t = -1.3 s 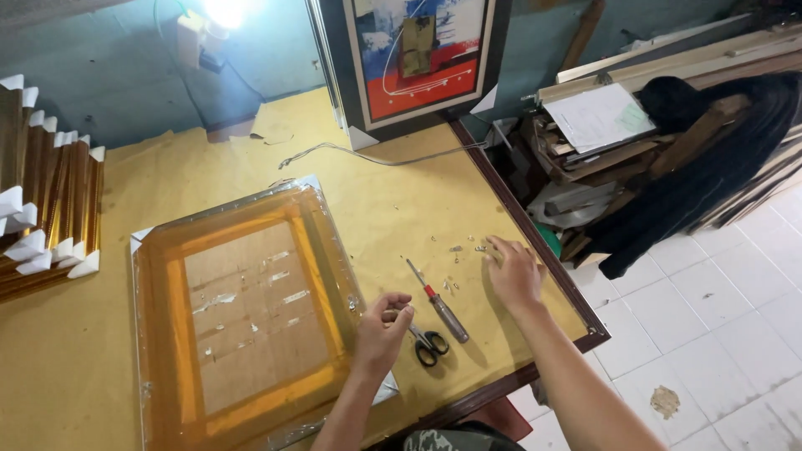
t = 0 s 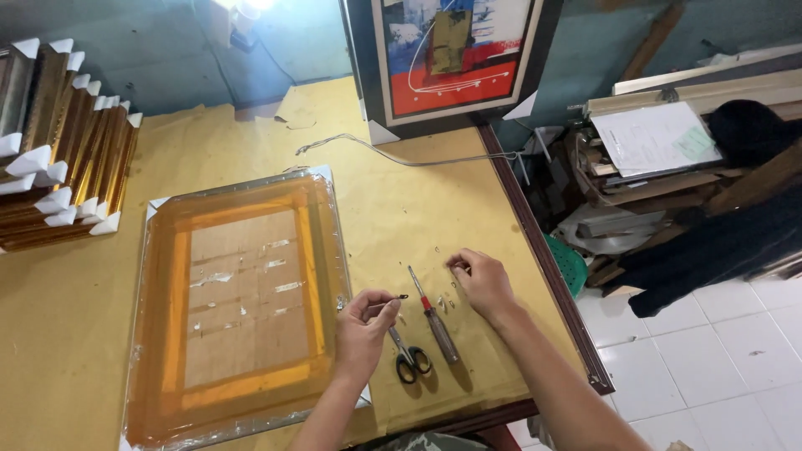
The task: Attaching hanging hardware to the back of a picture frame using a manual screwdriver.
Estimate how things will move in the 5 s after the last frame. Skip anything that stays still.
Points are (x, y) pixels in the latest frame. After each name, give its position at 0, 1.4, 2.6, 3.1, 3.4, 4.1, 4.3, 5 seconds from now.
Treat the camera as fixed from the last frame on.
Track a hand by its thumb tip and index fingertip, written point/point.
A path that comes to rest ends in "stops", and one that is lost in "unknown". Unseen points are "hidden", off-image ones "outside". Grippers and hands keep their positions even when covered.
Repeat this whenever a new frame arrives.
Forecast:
small dark metal hanger: (400, 297) (317, 358) (391, 292) (393, 292) (390, 293) (402, 292) (403, 295) (409, 300)
small metal screw: (447, 264) (320, 363) hidden hidden hidden hidden hidden hidden
small metal screw: hidden hidden hidden hidden (437, 296) (410, 291) (408, 294) (412, 299)
left hand: (398, 304)/(395, 300) (312, 355)/(316, 345) (388, 300)/(389, 299) (389, 300)/(390, 298) (387, 300)/(387, 299) (399, 301)/(398, 298) (402, 303)/(402, 297) (407, 308)/(410, 304)
right hand: (453, 270)/(445, 265) (317, 372)/(327, 339) (452, 286)/(454, 282) (447, 286)/(450, 290) (439, 294)/(445, 299) (426, 302)/(416, 287) (415, 305)/(412, 291) (422, 306)/(416, 292)

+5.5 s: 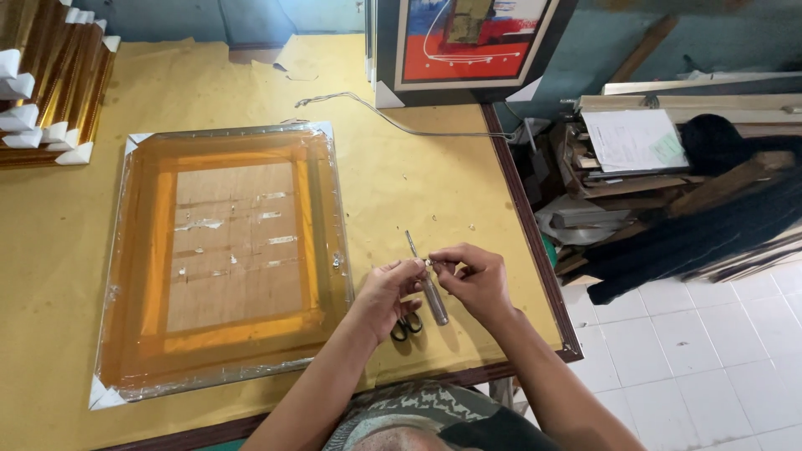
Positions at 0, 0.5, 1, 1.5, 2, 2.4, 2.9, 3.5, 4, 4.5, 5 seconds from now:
small dark metal hanger: (425, 261) (420, 259) (423, 261) (426, 263) (422, 252) (424, 253) (427, 257) (424, 253) (422, 256) (427, 249) (424, 245)
left hand: (425, 264)/(426, 268) (421, 263)/(419, 261) (422, 264)/(424, 266) (422, 263)/(426, 270) (419, 255)/(420, 256) (418, 257)/(421, 259) (424, 261)/(427, 263) (419, 255)/(421, 256) (419, 257)/(422, 259) (423, 253)/(424, 251) (416, 253)/(418, 246)

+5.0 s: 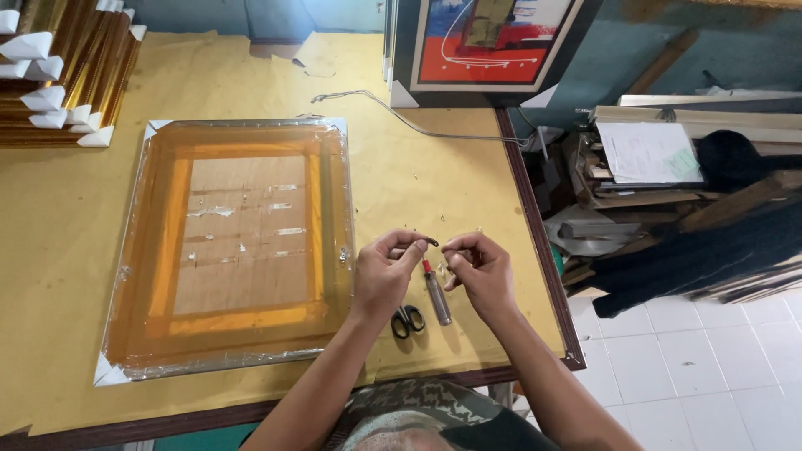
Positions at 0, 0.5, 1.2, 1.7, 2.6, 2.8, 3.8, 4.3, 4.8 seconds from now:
small metal screw: (442, 251) hidden hidden hidden hidden hidden (428, 251) (425, 252) (433, 254)
right hand: (447, 254)/(448, 247) (442, 255)/(446, 242) (441, 252)/(440, 240) (426, 255)/(424, 249) (441, 248)/(438, 248) (437, 251)/(434, 247) (430, 262)/(430, 247) (428, 267)/(429, 250) (436, 260)/(435, 248)

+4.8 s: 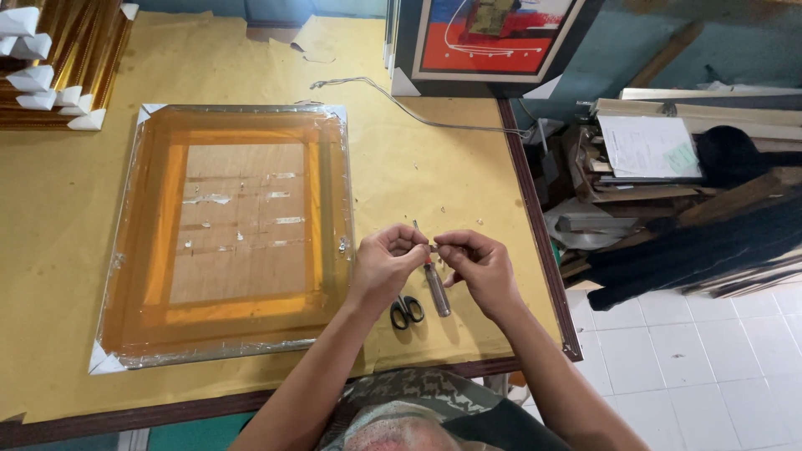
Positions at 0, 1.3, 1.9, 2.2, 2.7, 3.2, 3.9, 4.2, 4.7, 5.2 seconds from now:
small dark metal hanger: (432, 248) (432, 250) (431, 248) (409, 237) (393, 237) (386, 235) (417, 243) (421, 248) stops
small metal screw: hidden hidden hidden hidden hidden (433, 216) (423, 240) (426, 248) stops
left hand: (427, 251)/(428, 243) (431, 255)/(430, 244) (431, 253)/(428, 240) (408, 240)/(401, 232) (391, 240)/(384, 233) (385, 237)/(379, 230) (412, 244)/(403, 235) (414, 251)/(407, 240) (414, 253)/(402, 243) (416, 252)/(400, 242)
right hand: (438, 251)/(437, 239) (433, 257)/(435, 244) (436, 258)/(440, 244) (459, 240)/(455, 226) (441, 215)/(445, 217) (432, 216)/(445, 216) (433, 254)/(426, 239) (431, 258)/(429, 246) (424, 257)/(422, 244) (421, 256)/(424, 245)

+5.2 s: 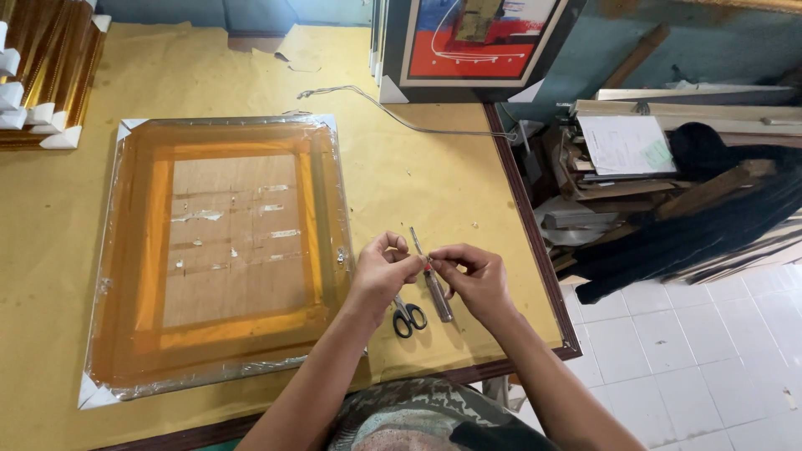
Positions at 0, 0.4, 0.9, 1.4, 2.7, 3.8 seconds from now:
left hand: (423, 260)/(406, 251) (423, 266)/(404, 253) (431, 266)/(406, 246) (426, 269)/(405, 247) (423, 276)/(408, 247) (423, 281)/(411, 265)
right hand: (428, 264)/(431, 253) (431, 267)/(430, 258) (440, 263)/(439, 249) (439, 271)/(440, 260) (440, 275)/(441, 266) (434, 277)/(438, 283)

